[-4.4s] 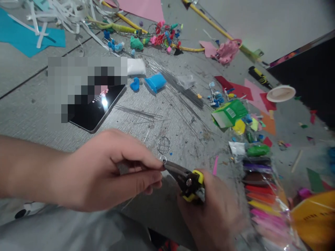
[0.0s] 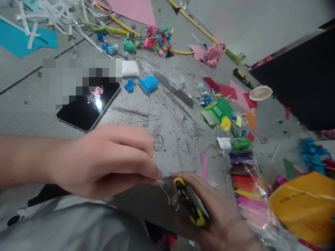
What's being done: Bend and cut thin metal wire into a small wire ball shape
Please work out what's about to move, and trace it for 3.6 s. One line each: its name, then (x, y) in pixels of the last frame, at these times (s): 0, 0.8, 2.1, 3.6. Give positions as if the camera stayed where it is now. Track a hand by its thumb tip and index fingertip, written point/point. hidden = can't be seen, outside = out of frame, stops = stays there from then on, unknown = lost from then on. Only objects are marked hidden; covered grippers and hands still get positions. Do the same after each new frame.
yellow and black pliers: (187, 200) (176, 158) (180, 170) (171, 175)
thin metal wire piece: (163, 185) hidden (159, 146) (153, 148)
left hand: (149, 165)/(154, 186) (137, 137)/(139, 150) (159, 152)/(160, 151) (161, 170)/(148, 160)
right hand: (170, 222)/(164, 179) (168, 163)/(176, 146) (166, 171)/(173, 168) (158, 180)/(164, 172)

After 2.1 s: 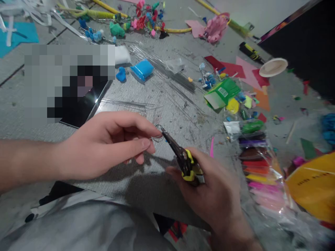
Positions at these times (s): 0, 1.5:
yellow and black pliers: (183, 160) (174, 166)
thin metal wire piece: (159, 136) (152, 139)
left hand: (156, 142)/(158, 140) (160, 161)/(144, 152)
right hand: (169, 163)/(176, 159) (161, 172)/(167, 164)

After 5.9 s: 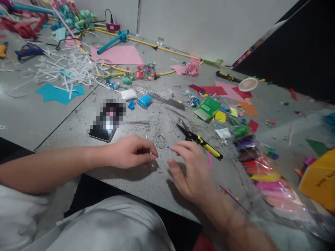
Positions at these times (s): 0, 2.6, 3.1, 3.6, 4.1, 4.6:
thin metal wire piece: (158, 158) (149, 161) (147, 162) (147, 161) (157, 161) (157, 160)
right hand: (161, 163)/(157, 155) (155, 159)/(156, 163) (155, 160)/(153, 164) (156, 161)/(150, 164) (155, 161)/(154, 164) (156, 158)/(157, 164)

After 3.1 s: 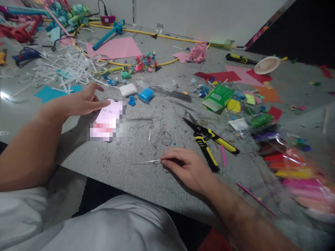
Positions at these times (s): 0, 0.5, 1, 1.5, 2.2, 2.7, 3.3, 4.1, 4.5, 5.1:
thin metal wire piece: (152, 162) (152, 161) (162, 161) (162, 159) (163, 162) (163, 165) (163, 164) (162, 151) (162, 154) (162, 159)
left hand: (109, 101)/(100, 95) (112, 95)/(112, 98) (165, 168)/(155, 166) (165, 167)/(160, 164) (164, 168)/(158, 168) (162, 170)/(156, 171) (161, 168)/(157, 169) (164, 154)/(157, 154) (164, 157)/(160, 159) (162, 161)/(158, 166)
right hand: (160, 160)/(158, 164) (162, 160)/(155, 163) (160, 161)/(160, 164) (161, 157)/(163, 163) (163, 163)/(166, 170) (163, 164)/(169, 175) (164, 164)/(168, 173) (166, 151)/(163, 151) (162, 153)/(159, 156) (163, 157)/(163, 162)

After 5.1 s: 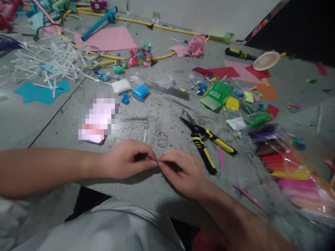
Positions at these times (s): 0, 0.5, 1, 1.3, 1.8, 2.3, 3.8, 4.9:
small wire ball: (162, 139) (162, 139) (162, 139) (162, 139) (166, 139) (172, 132) (172, 140) (168, 141)
thin metal wire piece: (158, 162) (159, 160) hidden hidden hidden (149, 136) hidden hidden
left hand: (158, 165)/(153, 169) (160, 165)/(155, 167) (160, 146)/(153, 141) (163, 150)/(148, 144) (159, 139)/(138, 138) (164, 150)/(153, 142) (169, 168)/(159, 156) (170, 166)/(158, 153)
right hand: (159, 161)/(159, 167) (159, 162)/(158, 166) (174, 143)/(171, 150) (171, 131)/(164, 133) (156, 144)/(162, 135) (154, 135)/(170, 127) (154, 146)/(165, 133) (154, 146)/(163, 130)

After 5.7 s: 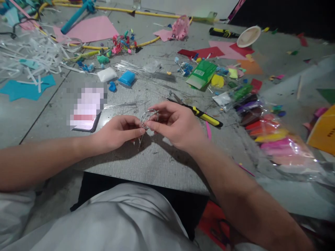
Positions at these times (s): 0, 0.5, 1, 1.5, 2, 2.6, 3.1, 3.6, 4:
small wire ball: (150, 119) (148, 120) (155, 115) (157, 114) (157, 114) (150, 119) (153, 117) (161, 113) (166, 115)
thin metal wire piece: (141, 138) (140, 139) (148, 134) (146, 130) (145, 132) (140, 138) hidden hidden hidden
left hand: (152, 134)/(141, 134) (151, 140)/(141, 135) (122, 106)/(122, 106) (117, 99)/(119, 100) (130, 92)/(125, 90) (149, 130)/(141, 118) (154, 132)/(141, 125) (152, 140)/(147, 134) (149, 147)/(141, 140)
right hand: (138, 128)/(146, 113) (136, 131)/(142, 115) (141, 124)/(149, 111) (142, 122)/(153, 107) (142, 123)/(152, 107) (138, 128)/(147, 113) (140, 125)/(153, 110) (142, 112)/(160, 105) (155, 116)/(164, 108)

